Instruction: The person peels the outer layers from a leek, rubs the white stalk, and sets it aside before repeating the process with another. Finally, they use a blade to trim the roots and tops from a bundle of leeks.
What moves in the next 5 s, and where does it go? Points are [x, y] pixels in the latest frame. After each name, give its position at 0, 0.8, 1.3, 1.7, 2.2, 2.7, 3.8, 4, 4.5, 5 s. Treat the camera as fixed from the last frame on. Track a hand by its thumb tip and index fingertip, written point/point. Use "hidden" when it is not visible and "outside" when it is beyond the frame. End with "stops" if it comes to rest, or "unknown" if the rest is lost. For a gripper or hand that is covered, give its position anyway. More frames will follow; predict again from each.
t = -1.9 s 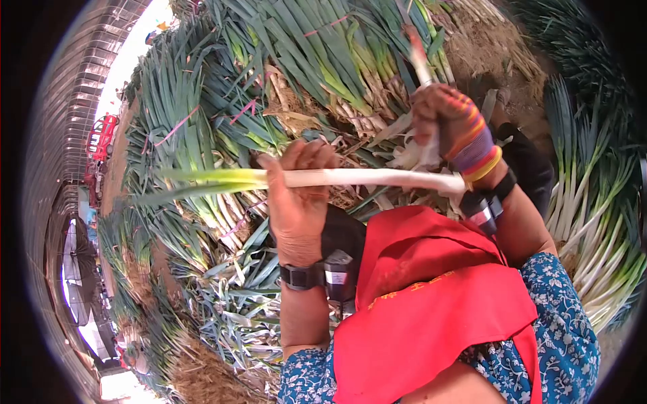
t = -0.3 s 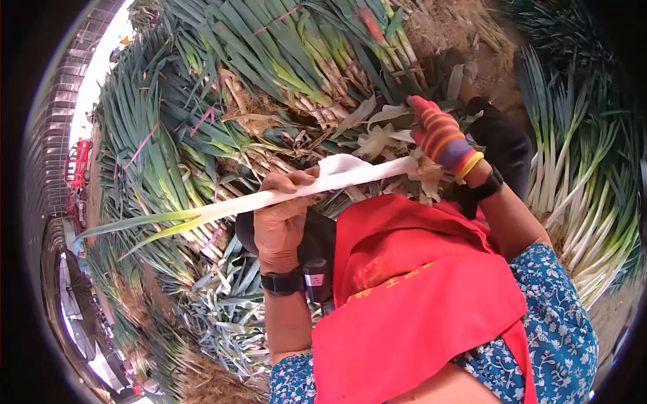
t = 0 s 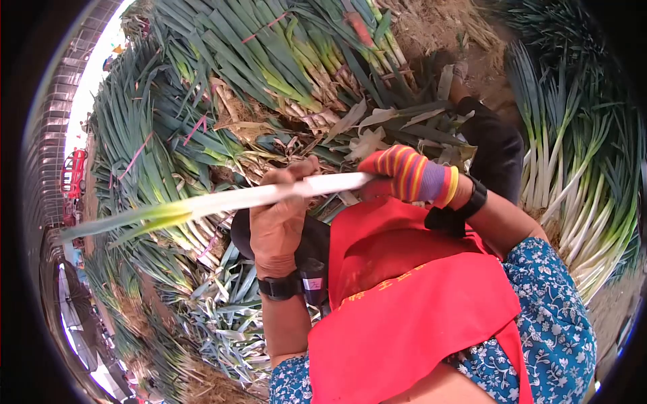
slender leek with long white stalk: [253, 197] [277, 207] [272, 210] [278, 197] [275, 210] [268, 209] [272, 197] [270, 203] [269, 211] [274, 230]
left hand: [300, 195]/[290, 180] [334, 202]/[327, 188] [304, 214]/[286, 206] [314, 188]/[317, 182] [329, 197]/[324, 183] [325, 196]/[315, 184] [310, 188]/[303, 178] [311, 191]/[305, 185] [322, 199]/[319, 190] [341, 222]/[328, 222]
right hand: [370, 196]/[364, 174] [371, 165]/[372, 163] [400, 152]/[399, 123] [377, 191]/[370, 174] [374, 164]/[371, 162] [363, 187]/[353, 150] [380, 179]/[371, 154] [376, 185]/[369, 164] [379, 184]/[381, 178] [386, 175]/[382, 172]

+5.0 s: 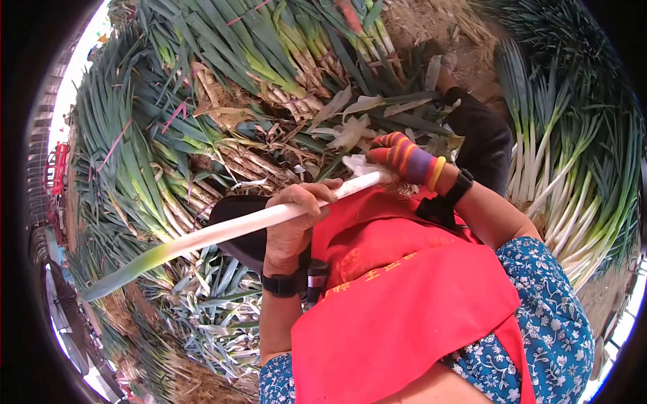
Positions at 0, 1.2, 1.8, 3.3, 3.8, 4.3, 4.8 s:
slender leek with long white stalk: [255, 220] [247, 220] [254, 178] hidden hidden hidden hidden
thick leek with broad green leaves: hidden hidden hidden [225, 151] [225, 151] [226, 142] [256, 117]
left hand: [327, 212]/[314, 211] [316, 211]/[313, 203] [292, 145]/[310, 148] [222, 191]/[224, 190] [246, 170]/[244, 177] [246, 141]/[253, 142] [195, 110]/[205, 103]
right hand: [373, 163]/[368, 160] [369, 144]/[366, 147] [337, 162]/[331, 132] [443, 97]/[435, 82] [378, 171]/[372, 159] [267, 162]/[270, 145] [402, 149]/[383, 112]

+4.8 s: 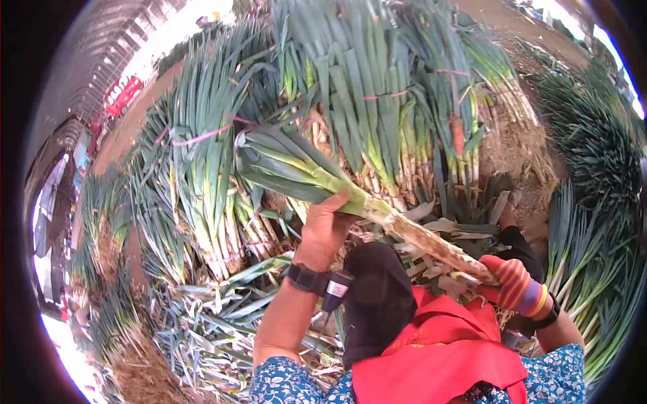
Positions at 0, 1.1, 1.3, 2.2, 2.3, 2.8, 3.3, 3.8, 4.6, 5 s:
thick leek with broad green leaves: [364, 205] [371, 169] [385, 185] [331, 193] [329, 197] [342, 192] [348, 185] [307, 188] [317, 191] [288, 201]
left hand: [340, 187]/[345, 183] [378, 147]/[380, 146] [399, 171]/[394, 167] [304, 180]/[313, 180] [296, 181]/[305, 181] [363, 187]/[365, 192] [364, 189]/[371, 198] [309, 181]/[316, 189] [334, 189]/[333, 194] [280, 188]/[285, 196]
right hand: [479, 292]/[479, 262] [464, 289]/[470, 265] [471, 277]/[462, 246] [497, 249]/[497, 232] [504, 261]/[508, 242] [413, 264]/[417, 251] [417, 264]/[415, 261] [474, 292]/[477, 286] [413, 284]/[413, 280] [446, 290]/[446, 279]

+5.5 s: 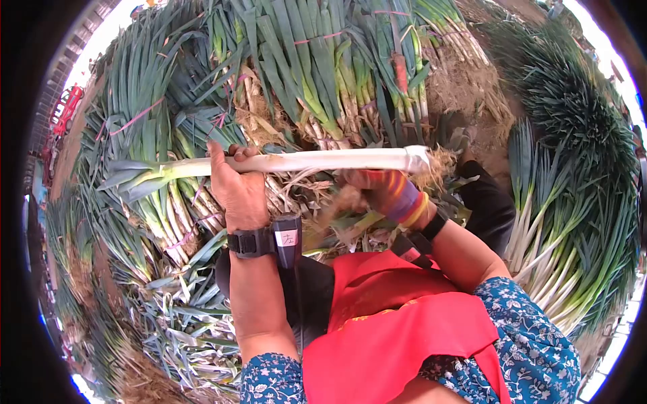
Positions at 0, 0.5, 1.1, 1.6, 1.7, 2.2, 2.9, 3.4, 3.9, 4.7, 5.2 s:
thick leek with broad green leaves: [253, 164] [241, 173] [230, 175] [239, 166] [244, 157] [229, 159] [255, 162] [252, 165] [260, 157] [241, 130] [317, 112]
left hand: [211, 143]/[218, 146] [192, 153]/[202, 158] [205, 145]/[211, 153] [208, 143]/[217, 150] [212, 137]/[224, 143] [193, 144]/[207, 148] [232, 141]/[233, 145] [241, 142]/[245, 148] [240, 122]/[250, 142] [267, 113]/[272, 129] [366, 141]/[363, 142]
right hand: [349, 190]/[340, 162] [433, 198]/[434, 177] [379, 213]/[387, 204] [422, 225]/[417, 214] [390, 220]/[387, 203] [351, 207]/[355, 205] [386, 161]/[386, 144] [380, 183]/[380, 176] [433, 191]/[437, 192] [437, 228]/[432, 214] [397, 203]/[401, 176]

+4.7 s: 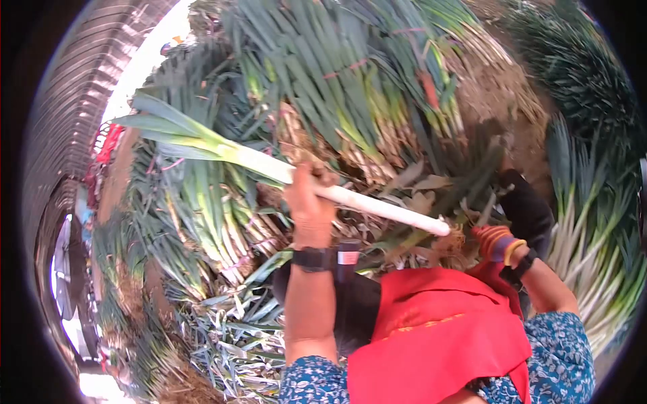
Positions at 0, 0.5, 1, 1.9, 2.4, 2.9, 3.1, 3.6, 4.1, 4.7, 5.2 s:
thick leek with broad green leaves: [283, 172] [349, 147] [480, 129] [484, 167] [494, 143] [472, 144] [469, 144] [462, 124] [427, 143] [409, 256] [422, 230]
left hand: [303, 155]/[310, 169] [396, 168]/[394, 169] [458, 143]/[456, 141] [451, 125]/[454, 132] [528, 265]/[532, 253] [505, 186]/[501, 152] [509, 200]/[505, 170] [499, 277]/[510, 249] [444, 131]/[453, 139] [392, 183]/[411, 203] [393, 188]/[407, 191]
right hand: [476, 242]/[472, 229] [430, 223]/[433, 198] [516, 242]/[527, 227] [534, 251]/[538, 257] [527, 240]/[537, 227] [515, 250]/[527, 231] [510, 253]/[521, 234] [519, 237]/[530, 216] [507, 235]/[516, 215] [432, 228]/[424, 204] [423, 246]/[416, 215]

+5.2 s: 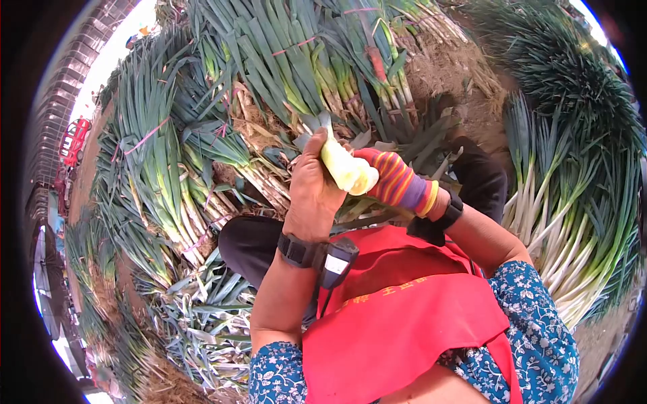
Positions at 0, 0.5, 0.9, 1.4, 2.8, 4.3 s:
thick leek with broad green leaves: [349, 172] [371, 139] [403, 94] [301, 108] [182, 294] hidden
left hand: [315, 131]/[329, 134] [340, 97]/[360, 100] [387, 46]/[410, 54] [309, 103]/[307, 100] [196, 308]/[196, 297] [217, 139]/[223, 138]
right hand: [354, 191]/[343, 159] [343, 159]/[333, 130] [380, 91]/[354, 65] [378, 165]/[375, 148] [297, 170]/[296, 176] [297, 193]/[298, 184]

